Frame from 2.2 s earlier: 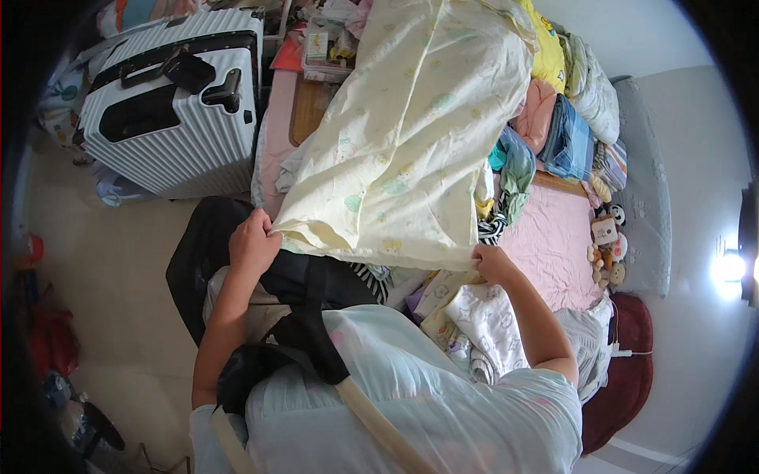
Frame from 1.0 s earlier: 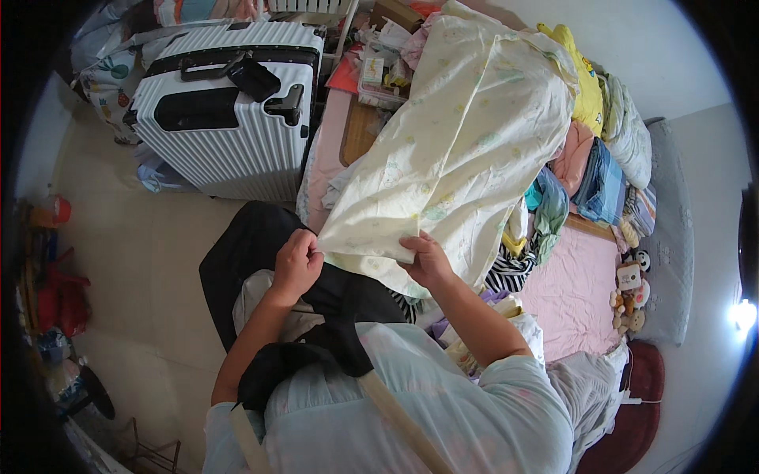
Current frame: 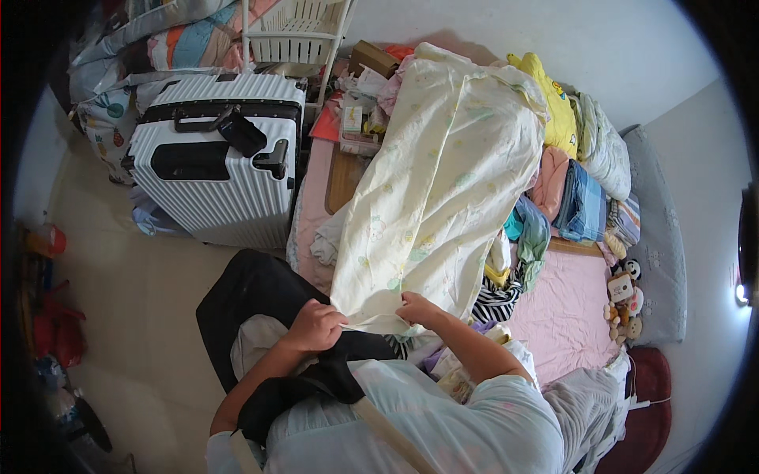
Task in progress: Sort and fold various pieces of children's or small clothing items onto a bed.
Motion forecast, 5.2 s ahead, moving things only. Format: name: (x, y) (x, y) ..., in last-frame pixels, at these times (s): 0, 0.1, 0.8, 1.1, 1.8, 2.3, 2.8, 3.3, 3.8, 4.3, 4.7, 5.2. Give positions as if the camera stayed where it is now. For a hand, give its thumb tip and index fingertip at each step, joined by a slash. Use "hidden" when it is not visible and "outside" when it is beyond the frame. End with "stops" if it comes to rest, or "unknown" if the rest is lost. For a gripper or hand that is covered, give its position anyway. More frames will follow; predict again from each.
pale yellow patterned dress: (441, 187) (440, 187) (441, 185) (440, 184) (442, 194) (442, 193) (433, 184) (433, 183) (437, 170) (440, 160) (435, 156) (426, 160)
left hand: (336, 323)/(343, 322) (343, 330)/(351, 328) (351, 329)/(352, 328) (346, 314)/(345, 311) (363, 309)/(361, 304) (381, 309)/(374, 308) (389, 273)/(391, 275) (381, 292)/(381, 289) (379, 293)/(377, 293) (388, 300)/(386, 300) (388, 303)/(390, 302) (382, 319)/(389, 319)
right hand: (396, 313)/(394, 308) (399, 319)/(397, 314) (403, 322)/(404, 319) (393, 314)/(396, 312) (467, 306)/(479, 310) (473, 295)/(474, 293) (384, 297)/(386, 288) (488, 195)/(487, 194) (519, 94)/(532, 82) (533, 76)/(536, 83) (506, 37)/(500, 40) (480, 40)/(480, 35)

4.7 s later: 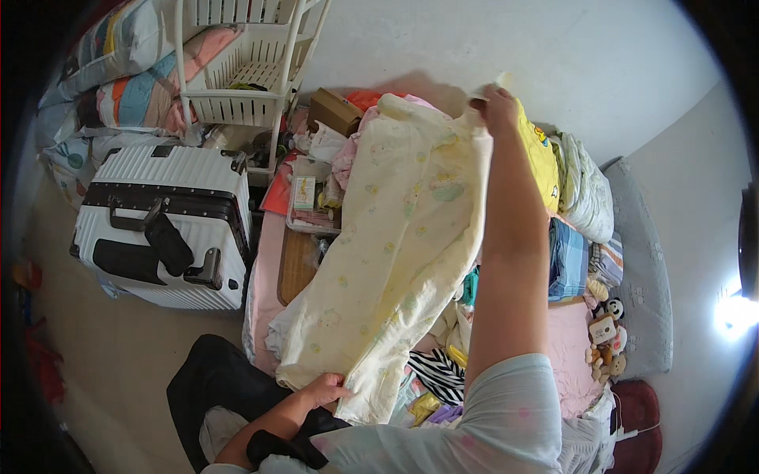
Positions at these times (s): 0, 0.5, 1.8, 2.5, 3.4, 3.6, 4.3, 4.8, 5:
pale yellow patterned dress: (397, 246) (387, 251) (386, 265) (382, 269) (379, 275) (378, 277) (398, 241) (395, 230) (397, 230)
left hand: (351, 393)/(354, 390) (345, 411)/(352, 409) (289, 357)/(280, 343) (283, 376)/(280, 338) (282, 391)/(298, 377) (281, 391)/(293, 379) (313, 284)/(319, 275) (316, 293)/(297, 270) (323, 309)/(312, 287)
right hand: (489, 86)/(482, 90) (458, 89)/(458, 81) (382, 377)/(394, 369) (375, 399)/(402, 374) (387, 392)/(388, 385) (387, 397)/(394, 384) (428, 316)/(425, 312) (424, 290)/(439, 275) (403, 303)/(422, 282)

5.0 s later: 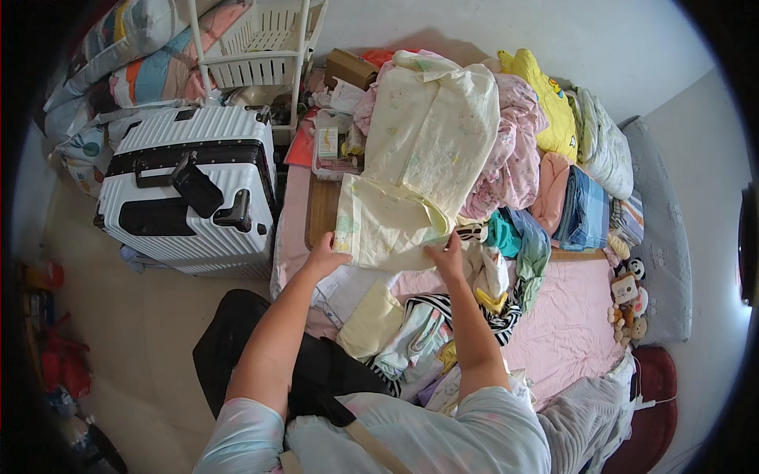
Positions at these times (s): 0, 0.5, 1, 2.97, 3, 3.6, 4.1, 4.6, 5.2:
pale yellow patterned dress: (417, 173) (414, 188) (402, 226) (384, 250) (385, 251) (385, 249) (387, 247) (379, 248) (384, 240)
left hand: (348, 255)/(336, 235) (352, 264)/(348, 262) (320, 325)/(324, 329) (326, 298)/(308, 278) (327, 300)/(311, 282) (331, 299)/(322, 298) (324, 295)/(318, 295) (319, 301)/(314, 297) (334, 310)/(322, 301)
right hand: (427, 246)/(444, 224) (427, 266)/(423, 263) (424, 325)/(418, 323) (441, 273)/(438, 275) (439, 277)/(437, 278) (426, 285)/(431, 289) (430, 249)/(437, 251) (415, 241)/(427, 227) (328, 239)/(343, 225)

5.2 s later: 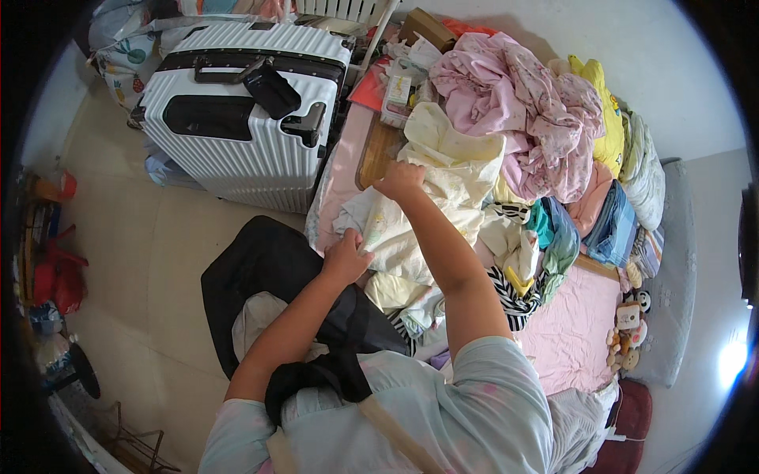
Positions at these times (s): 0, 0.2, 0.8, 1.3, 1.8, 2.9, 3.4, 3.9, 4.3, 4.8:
pale yellow patterned dress: (436, 196) (439, 196) (435, 197) (431, 206) (430, 208) (430, 210) (431, 213) (429, 212) (411, 264) (408, 271)
left hand: (371, 254)/(359, 242) (373, 258)/(362, 252) (360, 248)/(353, 242) (374, 218)/(359, 207) (378, 189)/(372, 187) (366, 235)/(357, 242) (363, 239)/(352, 241) (366, 247)/(359, 244) (341, 294)/(339, 275) (337, 299)/(335, 278)
right hand: (380, 181)/(396, 172) (388, 177)/(398, 171) (396, 177)/(397, 169) (480, 219)/(483, 219) (483, 209)/(482, 217) (465, 274)/(464, 269) (463, 285)/(468, 281) (466, 283)/(465, 279) (459, 338)/(456, 331) (464, 339)/(461, 335)

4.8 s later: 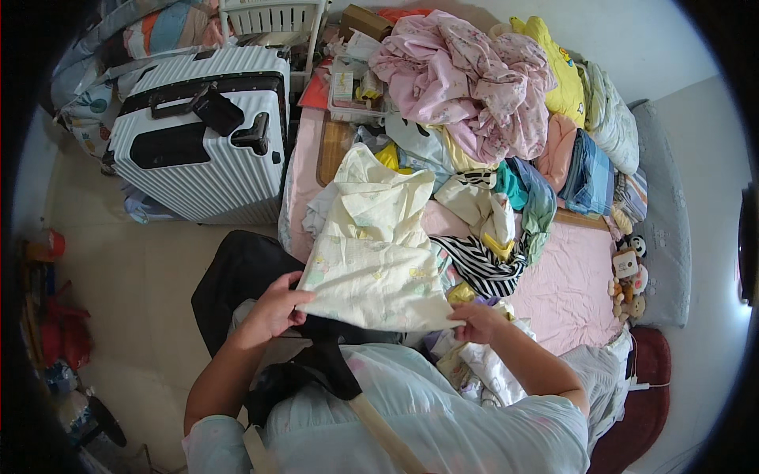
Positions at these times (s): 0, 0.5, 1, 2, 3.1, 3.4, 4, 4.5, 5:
pale yellow patterned dress: (377, 255) (391, 198) (387, 197) (384, 202) (385, 203) (386, 196) (387, 182) (377, 229) (368, 236)
left hand: (313, 293)/(310, 275) (341, 174)/(326, 168) (337, 219)/(320, 215) (320, 238)/(316, 238) (326, 236)/(320, 237) (327, 226)/(323, 224) (300, 187)/(336, 186) (334, 237)/(309, 207) (332, 254)/(318, 233)
right hand: (448, 312)/(445, 309) (457, 196)/(454, 198) (385, 245)/(393, 204) (414, 246)/(408, 227) (402, 251)/(397, 217) (394, 230)/(385, 208) (416, 218)/(412, 213) (384, 263)/(378, 261) (359, 206)/(362, 213)

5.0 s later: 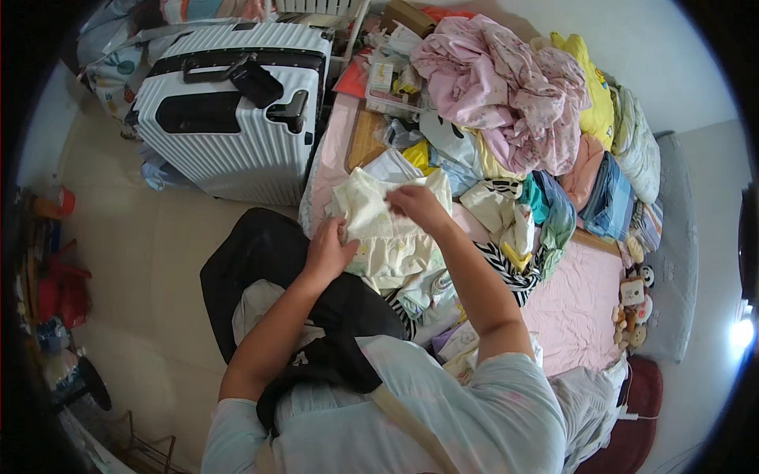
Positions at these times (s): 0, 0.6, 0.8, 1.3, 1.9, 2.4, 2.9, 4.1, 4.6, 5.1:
left hand: (353, 243)/(341, 221) (361, 247)/(342, 230) (367, 249)/(349, 231) (364, 238)/(366, 241) (350, 247)/(341, 236) (362, 251)/(351, 243) (365, 252)/(355, 255) (355, 232)/(344, 237) (349, 227)/(340, 228) (357, 240)/(345, 240)
right hand: (387, 198)/(388, 206) (355, 192)/(370, 195) (367, 184)/(373, 190) (368, 186)/(358, 176) (360, 172)/(358, 166) (347, 190)/(343, 189) (360, 179)/(356, 175) (450, 225)/(453, 234) stops

